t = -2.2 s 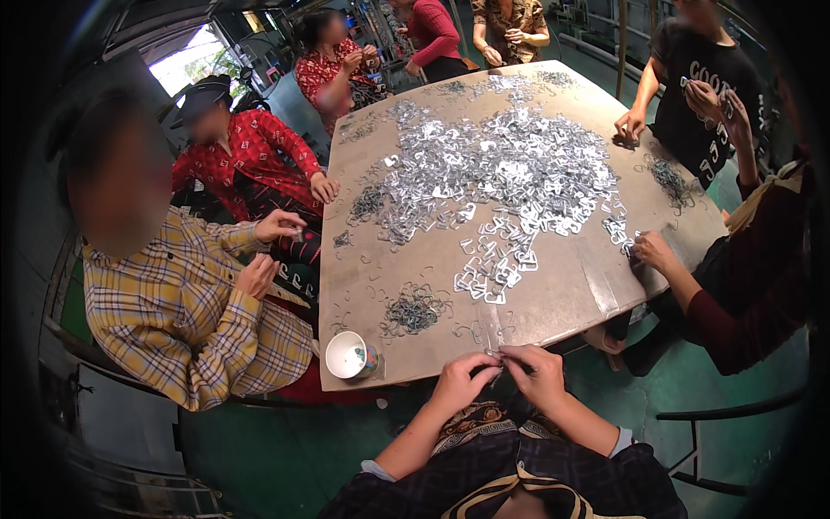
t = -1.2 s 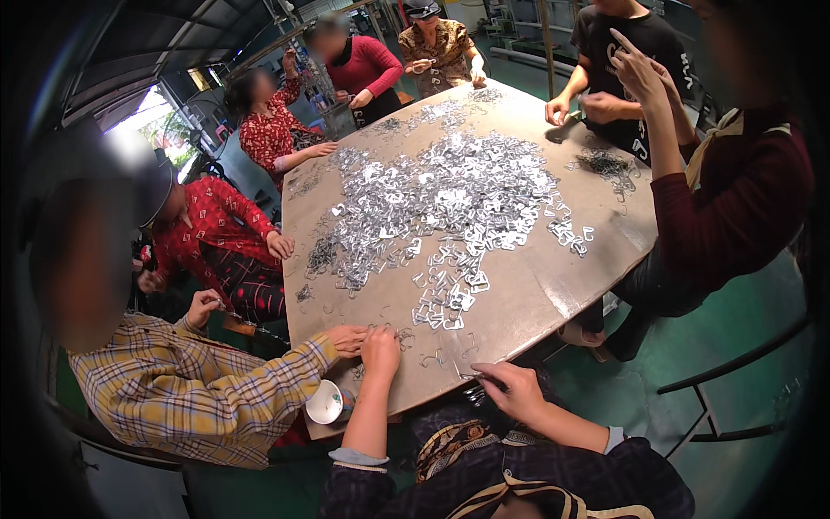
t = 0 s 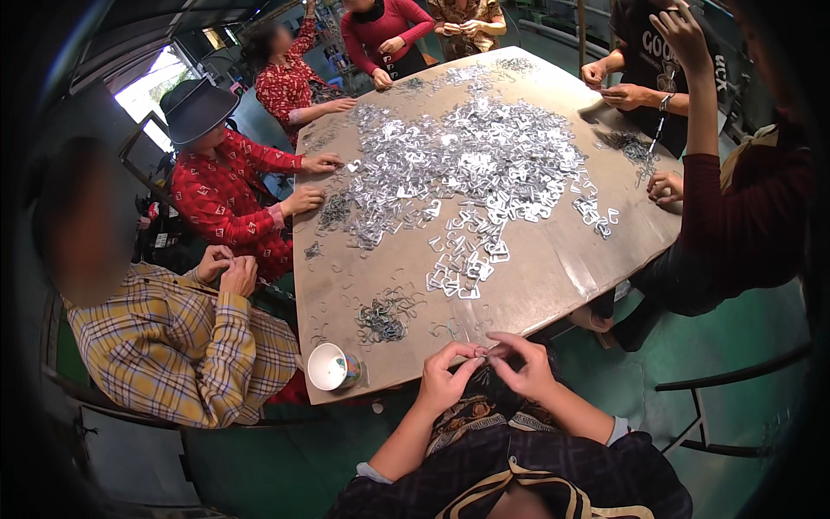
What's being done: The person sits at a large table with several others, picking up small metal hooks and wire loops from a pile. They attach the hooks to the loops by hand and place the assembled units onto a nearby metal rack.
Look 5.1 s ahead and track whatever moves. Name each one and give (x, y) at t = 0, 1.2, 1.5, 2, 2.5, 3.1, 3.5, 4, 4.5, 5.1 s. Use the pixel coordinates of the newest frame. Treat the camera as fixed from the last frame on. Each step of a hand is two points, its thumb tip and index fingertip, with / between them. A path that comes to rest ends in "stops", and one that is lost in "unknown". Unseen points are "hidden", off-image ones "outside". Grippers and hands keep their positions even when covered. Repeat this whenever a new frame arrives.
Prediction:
chain of linked metal hooks: (482, 359) (481, 358) (480, 349) (475, 351) (476, 361) (472, 372) (475, 369) (472, 358) stops
flat silver metal hook: (469, 293) (471, 290) (475, 335) (471, 343) hidden hidden hidden hidden hidden hidden
small wire loop: hidden hidden hidden hidden hidden hidden (419, 313) (459, 343) (476, 350) hidden
left hand: (478, 361)/(475, 356) (480, 353)/(475, 351) (477, 353)/(474, 349) (466, 359)/(465, 351) (411, 304)/(410, 304) (409, 305)/(407, 303) (419, 316)/(416, 315) (457, 347)/(455, 344) (471, 354)/(468, 352) (469, 358)/(472, 352)
right hand: (493, 355)/(489, 332) (491, 298)/(490, 291) (481, 338)/(478, 328) (484, 347)/(481, 338) (489, 356)/(485, 347) (485, 365)/(481, 355) (484, 364)/(482, 351) (484, 357)/(484, 338) (485, 359)/(487, 336) (487, 309)/(490, 293)

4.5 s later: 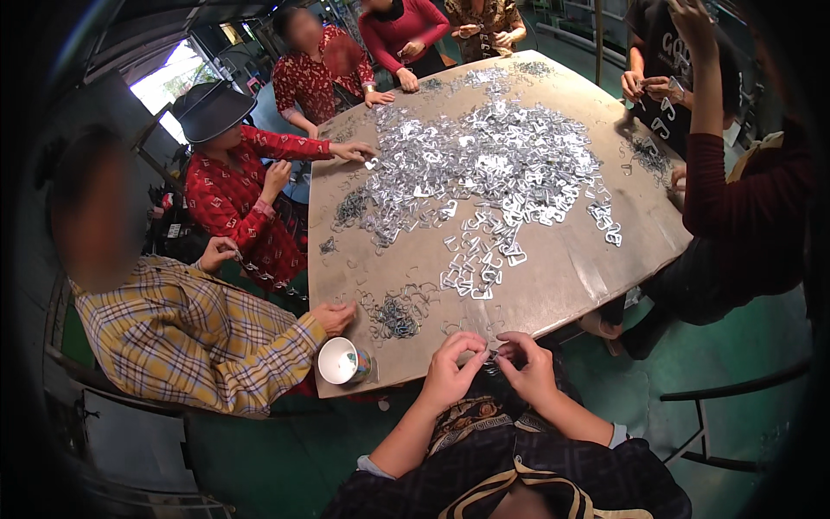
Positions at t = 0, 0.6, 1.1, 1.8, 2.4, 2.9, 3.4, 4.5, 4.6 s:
chain of linked metal hooks: (490, 362) (490, 361) (487, 375) (493, 376) (495, 379) (499, 376) (502, 358) (495, 367) (497, 368)
flat silver metal hook: hidden hidden hidden (500, 282) (521, 287) (518, 304) (497, 346) hidden hidden
left hand: (483, 355)/(481, 352) (482, 358)/(485, 353) (480, 368)/(482, 363) (487, 370)/(486, 367) (493, 372)/(491, 371) (498, 371)/(497, 368) (498, 368)/(495, 362) (427, 316)/(426, 309) (423, 315)/(422, 310)
right hand: (497, 360)/(500, 337) (501, 311)/(504, 295) (482, 277)/(489, 266) (507, 283)/(512, 280) (521, 293)/(525, 281) (519, 305)/(525, 297) (506, 347)/(512, 341) (510, 360)/(515, 357) (510, 362)/(515, 359)

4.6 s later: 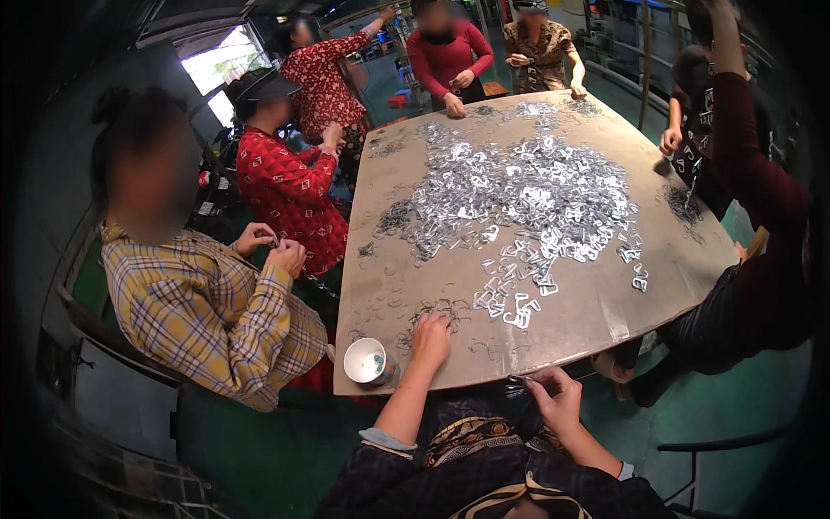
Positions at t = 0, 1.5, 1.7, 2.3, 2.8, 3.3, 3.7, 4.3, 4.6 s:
chain of linked metal hooks: (516, 387) (517, 387) (517, 390) (518, 404) (525, 404) (518, 410) (522, 409) stops
flat silver metal hook: hidden (526, 319) (526, 319) (525, 322) (527, 383) (520, 402) hidden hidden hidden
small wire loop: hidden hidden hidden hidden hidden hidden hidden (453, 323) (499, 382)
left hand: (450, 327)/(450, 322) (510, 386)/(510, 382) (506, 387)/(507, 383) (511, 400)/(510, 395) (518, 401)/(517, 396) (514, 413)/(512, 409) (448, 346)/(446, 344) (447, 327)/(444, 326) (494, 387)/(490, 384)
right hand: (529, 382)/(535, 380) (521, 389)/(529, 379) (534, 369)/(540, 356) (538, 319)/(542, 309) (524, 379)/(522, 370) (523, 404)/(525, 394) (531, 409)/(535, 398) (531, 414)/(535, 402) (529, 409)/(535, 394)

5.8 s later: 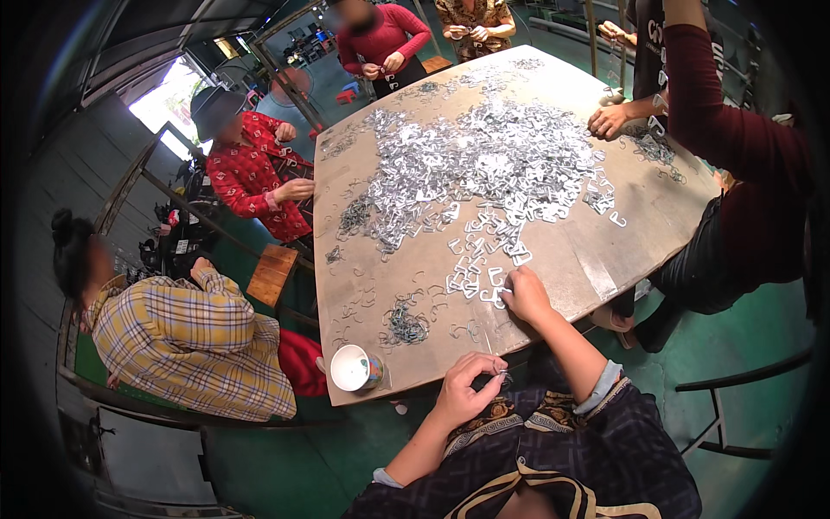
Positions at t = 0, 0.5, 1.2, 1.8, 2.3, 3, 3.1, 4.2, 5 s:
chain of linked metal hooks: (504, 378) (504, 370) (493, 338) (493, 331) (499, 339) (498, 333) (498, 332) (491, 340) (488, 326)
flat silver metal hook: (501, 297) (516, 303) (491, 330) hidden hidden hidden hidden hidden hidden
flat silver metal hook: hidden hidden (484, 279) (484, 279) (484, 279) (484, 279) (484, 279) (485, 269) (485, 313)
left hand: (499, 376)/(494, 373) (498, 372)/(494, 370) (495, 348)/(491, 344) (432, 284)/(434, 283) (432, 280)/(432, 280) (490, 334)/(487, 328) stops
right hand: (507, 294)/(507, 283) (517, 304)/(520, 301) (495, 334)/(499, 331) (500, 333)/(504, 328) (504, 335)/(509, 331) (502, 335)/(506, 329) (502, 335)/(505, 329) (489, 274)/(495, 274) (488, 323)/(495, 316)

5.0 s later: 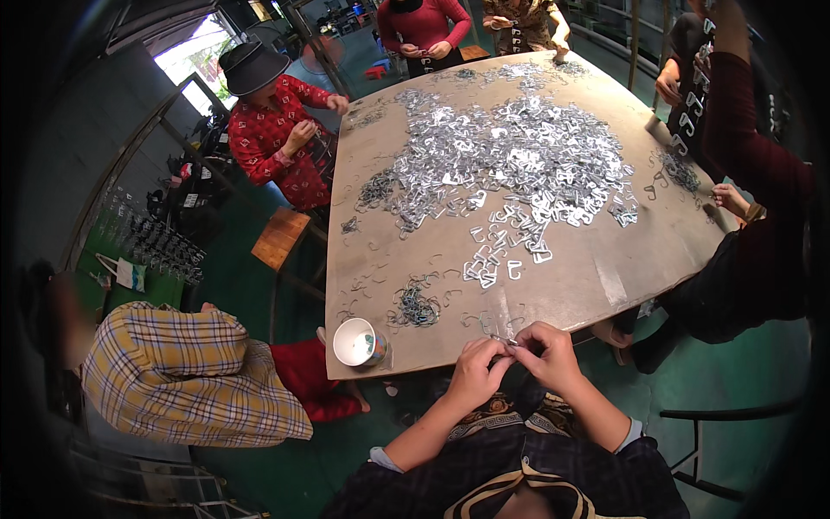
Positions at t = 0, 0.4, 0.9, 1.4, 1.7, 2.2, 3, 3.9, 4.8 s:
chain of linked metal hooks: (510, 353) (508, 359) (503, 365) (498, 366) (494, 368) (493, 368) (508, 369) (531, 345) (777, 340)
flat silver metal hook: (511, 343) (510, 348) (502, 357) (502, 359) (499, 361) (498, 359) (511, 351) (527, 319) hidden
small wire loop: hidden hidden hidden hidden hidden (450, 314) (507, 349) hidden hidden
left hand: (510, 359)/(504, 354) (429, 313)/(418, 305) (416, 284)/(414, 276) (445, 293)/(443, 291) (442, 302)/(439, 300) (452, 324)/(450, 322) (500, 354)/(499, 347) (467, 313)/(463, 302) (450, 309)/(448, 303)
right hand: (511, 350)/(519, 344) (517, 357)/(526, 355) (510, 366)/(517, 361) (507, 370)/(513, 363) (505, 371)/(512, 365) (502, 370)/(510, 364) (510, 360)/(516, 354) (536, 332)/(548, 323) unknown

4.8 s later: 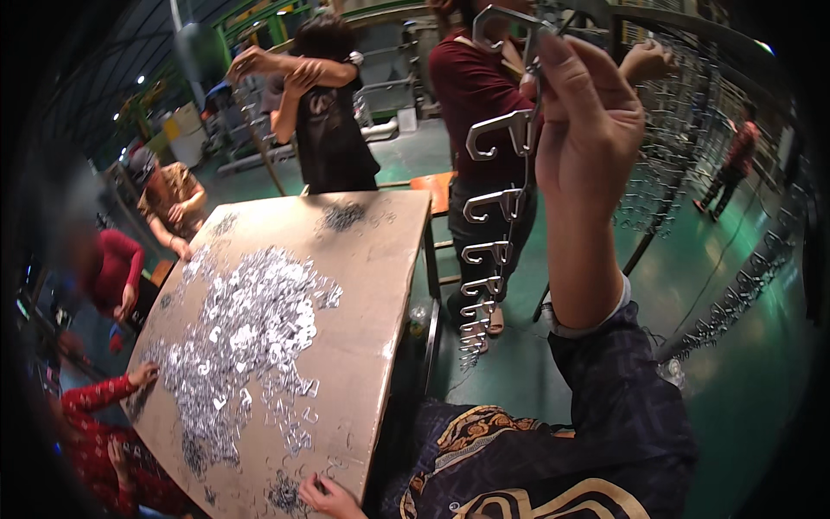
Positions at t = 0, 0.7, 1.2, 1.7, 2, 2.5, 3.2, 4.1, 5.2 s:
chain of linked metal hooks: (493, 214) (689, 221) (746, 238) (754, 248) (747, 245) (748, 284) (753, 281) (749, 288) (743, 293)
flat silver metal hook: (503, 29) (745, 88) hidden hidden hidden hidden hidden hidden hidden
left hand: (319, 478)/(313, 477) (316, 470)/(305, 468) (313, 470)/(301, 468) (312, 469)/(300, 467) (314, 469)/(301, 468) (316, 473)/(290, 472) (319, 474)/(309, 475) stops
right hand: (561, 50)/(550, 35) (755, 101)/(756, 101) unknown

